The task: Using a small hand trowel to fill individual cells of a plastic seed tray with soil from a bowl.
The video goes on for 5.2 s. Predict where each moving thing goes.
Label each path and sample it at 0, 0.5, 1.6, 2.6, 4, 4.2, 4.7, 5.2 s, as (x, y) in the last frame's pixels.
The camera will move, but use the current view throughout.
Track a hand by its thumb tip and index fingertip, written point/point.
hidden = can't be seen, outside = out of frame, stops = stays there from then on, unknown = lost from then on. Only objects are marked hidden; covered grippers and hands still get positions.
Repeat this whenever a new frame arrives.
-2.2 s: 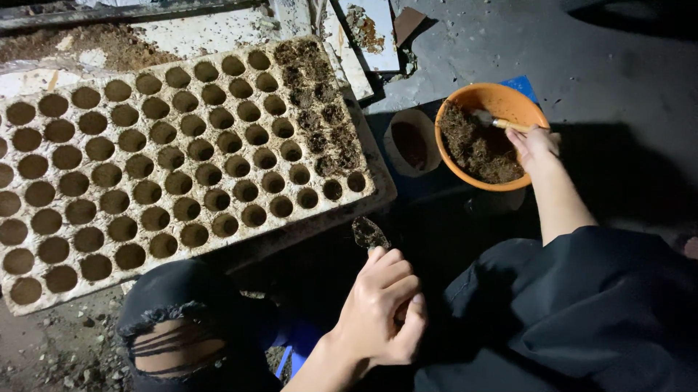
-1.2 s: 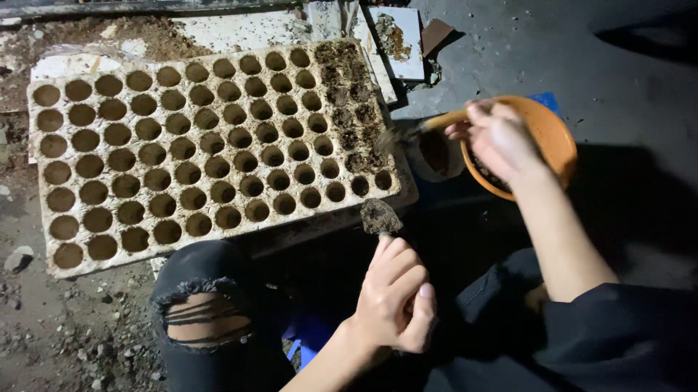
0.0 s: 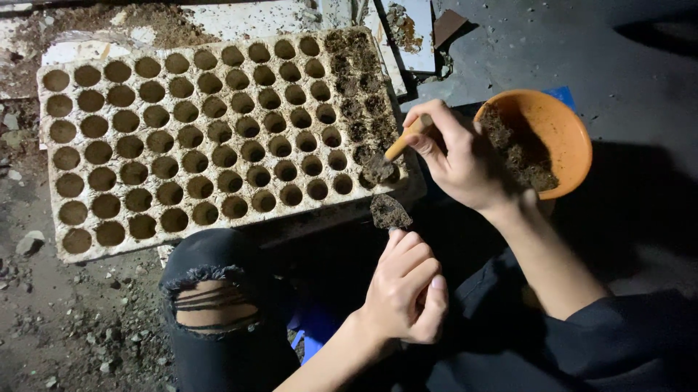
narrow wooden-handled mini trowel: (398, 147) (395, 152) (557, 127) (537, 140) (533, 132) (532, 132) (552, 121) (445, 118)
soil-caked wide-blade mini shovel: (392, 221) (391, 214) (395, 202) (393, 202) (393, 202) (392, 202) (390, 205) (383, 208)
left hand: (441, 281)/(433, 290) (434, 269)/(426, 278) (425, 257)/(423, 266) (422, 258)/(421, 266) (425, 259)/(423, 265) (425, 259)/(424, 263) (426, 261)/(422, 270) (422, 257)/(420, 265)
right hand: (401, 135)/(408, 126) (392, 148)/(400, 139) (612, 119)/(604, 117) (572, 143)/(566, 143) (565, 141)/(557, 141) (563, 143)/(554, 139) (590, 134)/(576, 131) (501, 90)/(483, 97)

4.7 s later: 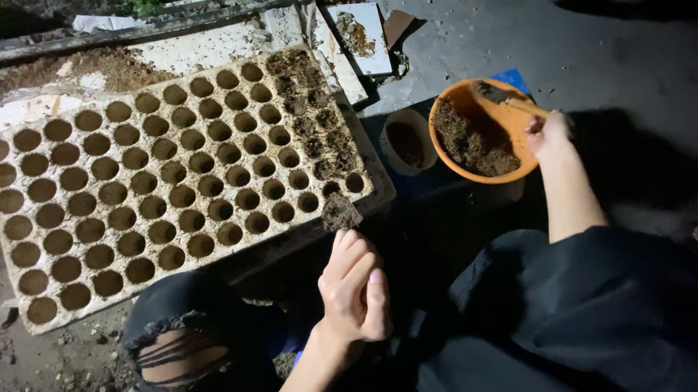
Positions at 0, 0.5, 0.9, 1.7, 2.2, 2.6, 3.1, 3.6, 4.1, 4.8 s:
narrow wooden-handled mini trowel: (516, 103) (402, 120) (377, 141) (360, 154) (364, 153) (381, 133) (369, 141) (363, 147) (367, 138) (367, 138)
soil-caked wide-blade mini shovel: (342, 222) (336, 226) (326, 227) (342, 227) (348, 229) (360, 232) stops
left hand: (385, 273)/(383, 283) (380, 270)/(380, 278) (365, 268)/(369, 275) (382, 283)/(382, 287) (391, 287)/(385, 297) (406, 296)/(399, 303) stops
right hand: (555, 111)/(541, 110) (451, 85)/(435, 94) (400, 105)/(391, 118) (371, 145)/(369, 144) (383, 138)/(380, 136) (414, 93)/(400, 103) (396, 112)/(385, 116) (395, 111)/(380, 119) (399, 100)/(387, 109) (396, 106)/(384, 115)

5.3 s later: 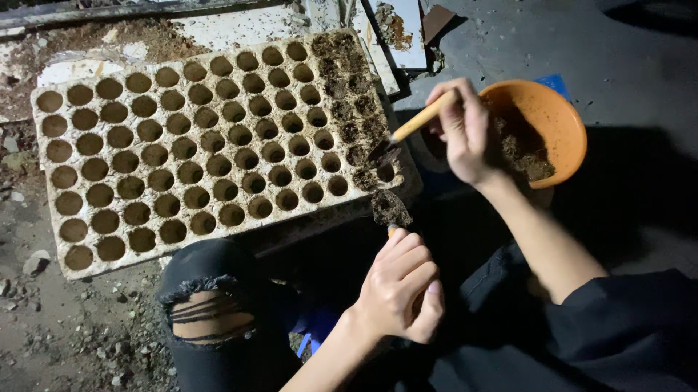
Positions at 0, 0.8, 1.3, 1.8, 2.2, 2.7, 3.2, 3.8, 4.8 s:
narrow wooden-handled mini trowel: (409, 128) (403, 131) (414, 125) (407, 125) (401, 133) (409, 139) (406, 129) (400, 134) (394, 137)
left hand: (437, 285)/(427, 292) (443, 288)/(433, 295) (442, 288)/(432, 294) (443, 288)/(432, 293) (440, 278)/(431, 285) (424, 257)/(420, 275) (446, 267)/(442, 284) stops
right hand: (449, 98)/(429, 105) (436, 91)/(422, 107) (455, 81)/(440, 93) (444, 82)/(429, 94) (422, 101)/(419, 112) (421, 116)/(432, 114) (429, 96)/(434, 98) (415, 105)/(428, 104) (403, 111)/(418, 105)

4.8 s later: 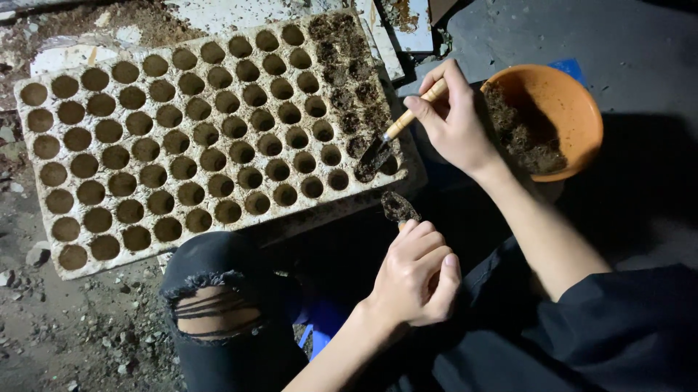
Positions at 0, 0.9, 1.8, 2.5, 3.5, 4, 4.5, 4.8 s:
narrow wooden-handled mini trowel: (399, 125) (399, 126) (401, 127) (404, 123) (418, 123) (421, 182) (417, 181) (408, 189)
left hand: (453, 260)/(447, 275) (454, 261)/(447, 274) (453, 261)/(447, 274) (455, 263)/(448, 276) (454, 261)/(449, 274) (443, 252)/(438, 268) (437, 247)/(432, 266) (438, 244)/(427, 263)
right hand: (409, 98)/(425, 91) (406, 99)/(425, 92) (412, 91)/(427, 90) (413, 86)/(427, 88) (428, 82)/(447, 91) (416, 188)/(426, 179) (412, 183)/(418, 188) (402, 194)/(425, 205)

